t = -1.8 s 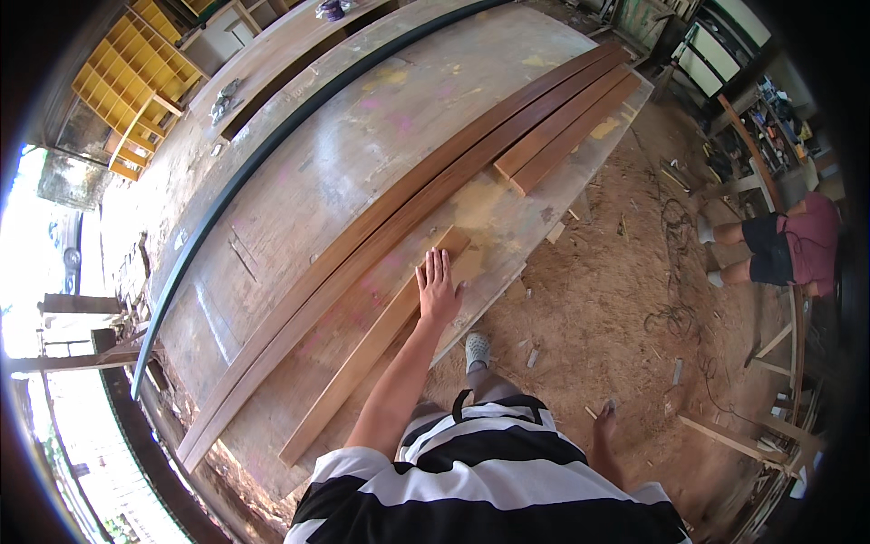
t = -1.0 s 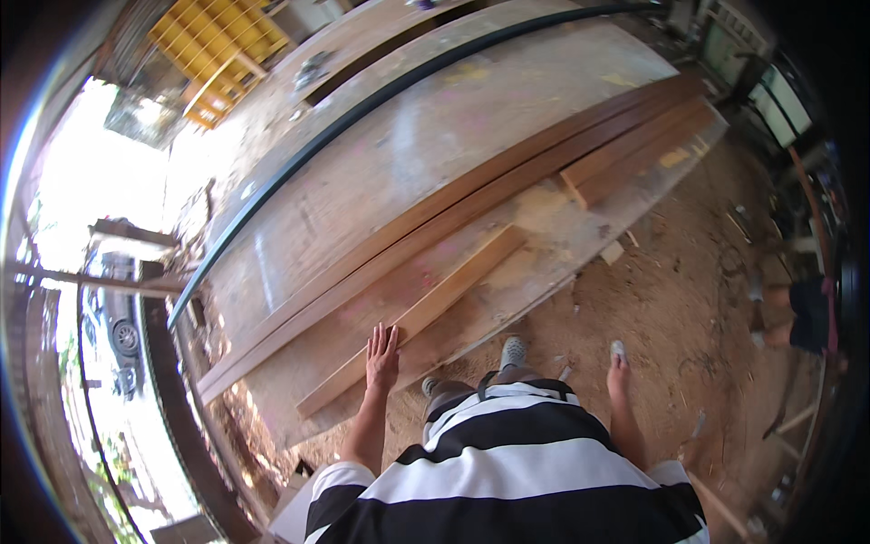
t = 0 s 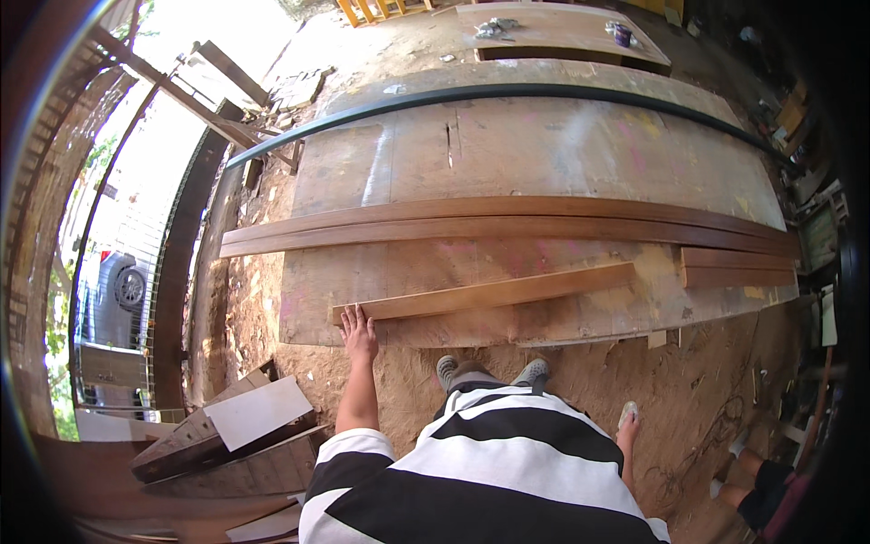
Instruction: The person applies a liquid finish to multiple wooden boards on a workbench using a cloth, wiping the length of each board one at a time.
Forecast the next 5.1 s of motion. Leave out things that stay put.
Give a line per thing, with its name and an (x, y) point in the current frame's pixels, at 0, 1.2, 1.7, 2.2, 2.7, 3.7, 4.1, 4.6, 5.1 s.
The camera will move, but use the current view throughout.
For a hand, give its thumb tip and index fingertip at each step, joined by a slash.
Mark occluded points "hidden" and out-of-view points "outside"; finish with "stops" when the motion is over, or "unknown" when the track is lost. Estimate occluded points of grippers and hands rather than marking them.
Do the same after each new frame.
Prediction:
light brown grooved wooden board: (489, 294) (505, 304) (504, 299) (502, 301) (499, 300) (493, 299) stops
folded whitish sanding cloth: (629, 412) (596, 350) (425, 304) (388, 318) (386, 321) (380, 321) stops
left hand: (370, 321)/(353, 305) (377, 331)/(370, 319) stops
right hand: (628, 407)/(629, 405) (603, 348)/(608, 348) (427, 324)/(425, 303) (407, 333)/(381, 323) (411, 330)/(384, 325) (408, 331)/(379, 324) (404, 330)/(378, 322) stops

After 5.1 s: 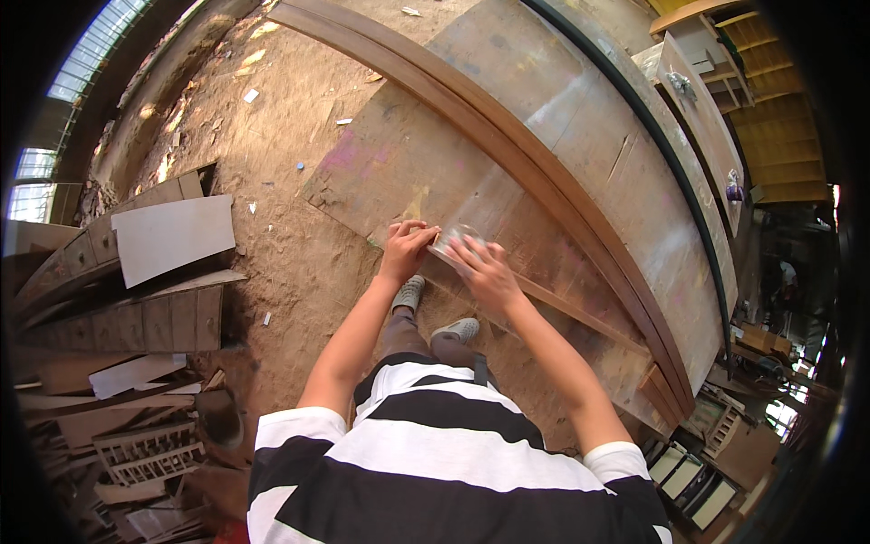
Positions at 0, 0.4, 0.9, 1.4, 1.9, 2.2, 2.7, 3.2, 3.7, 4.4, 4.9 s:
folded whitish sanding cloth: (454, 245) (484, 255) (463, 245) (538, 280) (445, 244) (589, 341) (550, 417) (586, 408) (611, 361) (478, 258) (488, 261)
left hand: (431, 241)/(437, 229) (433, 240)/(438, 228) (432, 240)/(437, 230) (426, 240)/(435, 228) (414, 241)/(422, 232) (414, 248)/(418, 221) (462, 284)/(464, 251) (453, 268)/(453, 239) (434, 247)/(428, 222) (430, 227)/(430, 220) (442, 230)/(441, 228)
right hand: (468, 273)/(453, 250) (484, 279)/(475, 257) (459, 265)/(461, 245) (527, 294)/(538, 279) (444, 272)/(441, 243) (572, 350)/(592, 337) (545, 418)/(544, 419) (582, 408)/(580, 408) (605, 363)/(607, 362) (485, 276)/(468, 256) (494, 280)/(475, 261)

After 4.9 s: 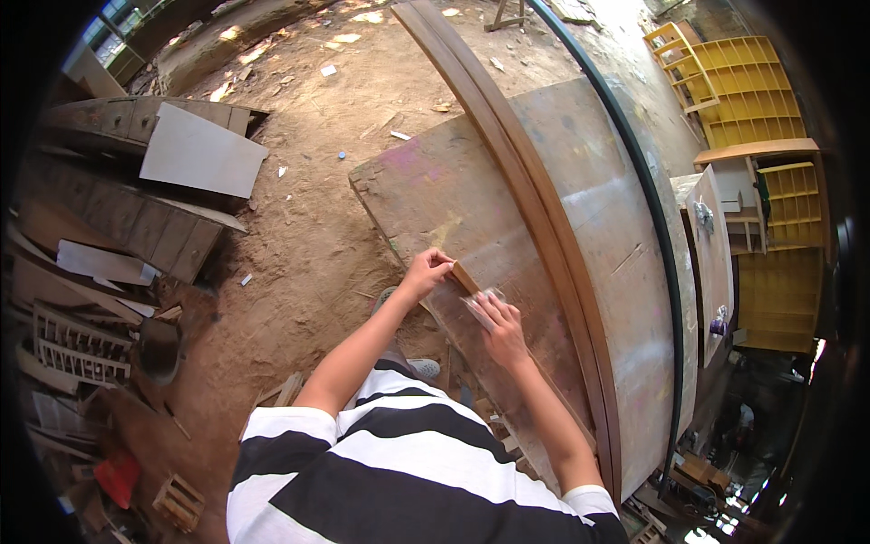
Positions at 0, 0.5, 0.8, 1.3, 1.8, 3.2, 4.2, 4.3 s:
folded whitish sanding cloth: (484, 306) (478, 303) (474, 298) (480, 306) (489, 311) (540, 375) (517, 471) (516, 475)
left hand: (453, 264)/(452, 262) (448, 267)/(447, 266) (442, 264)/(443, 262) (436, 263)/(436, 261) (434, 260)/(432, 258) (469, 308)/(476, 280) (450, 264)/(446, 246) (453, 267)/(450, 251)
right hand: (482, 325)/(472, 302) (479, 322)/(466, 301) (475, 322)/(463, 298) (476, 325)/(471, 301) (480, 323)/(477, 299) (530, 387)/(538, 370) (511, 470)/(515, 470) (510, 472)/(515, 473)

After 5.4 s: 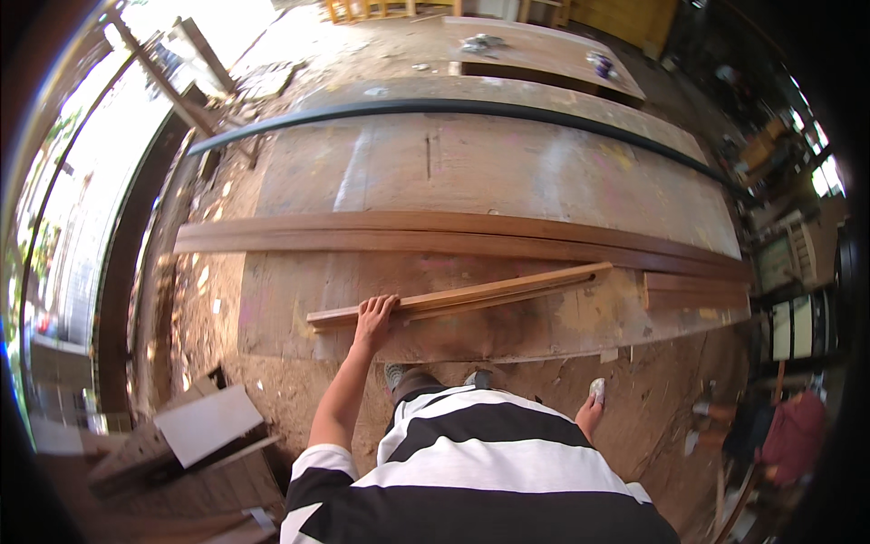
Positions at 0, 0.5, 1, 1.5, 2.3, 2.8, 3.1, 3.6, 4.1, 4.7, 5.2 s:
folded whitish sanding cloth: (597, 390) (524, 434) (522, 454) (510, 325) (470, 316) (369, 337) (310, 357) (325, 328) (400, 317) (586, 292) (488, 310)
left hand: (399, 320)/(396, 295) (399, 326)/(399, 296) (397, 331)/(396, 302) (360, 336)/(347, 306) (316, 353)/(307, 336) (310, 352)/(316, 334) (276, 354)/(274, 338) (264, 370)/(265, 358) (299, 354)/(293, 337) (326, 362)/(309, 333) (315, 367)/(300, 344)
right hand: (592, 392)/(596, 391) (519, 436)/(526, 435) (515, 453)/(524, 450) (508, 339)/(514, 324) (463, 334)/(463, 311) (365, 354)/(365, 332) (312, 370)/(307, 351) (320, 345)/(318, 327) (395, 336)/(393, 314) (571, 304)/(572, 288) (486, 325)/(475, 305)

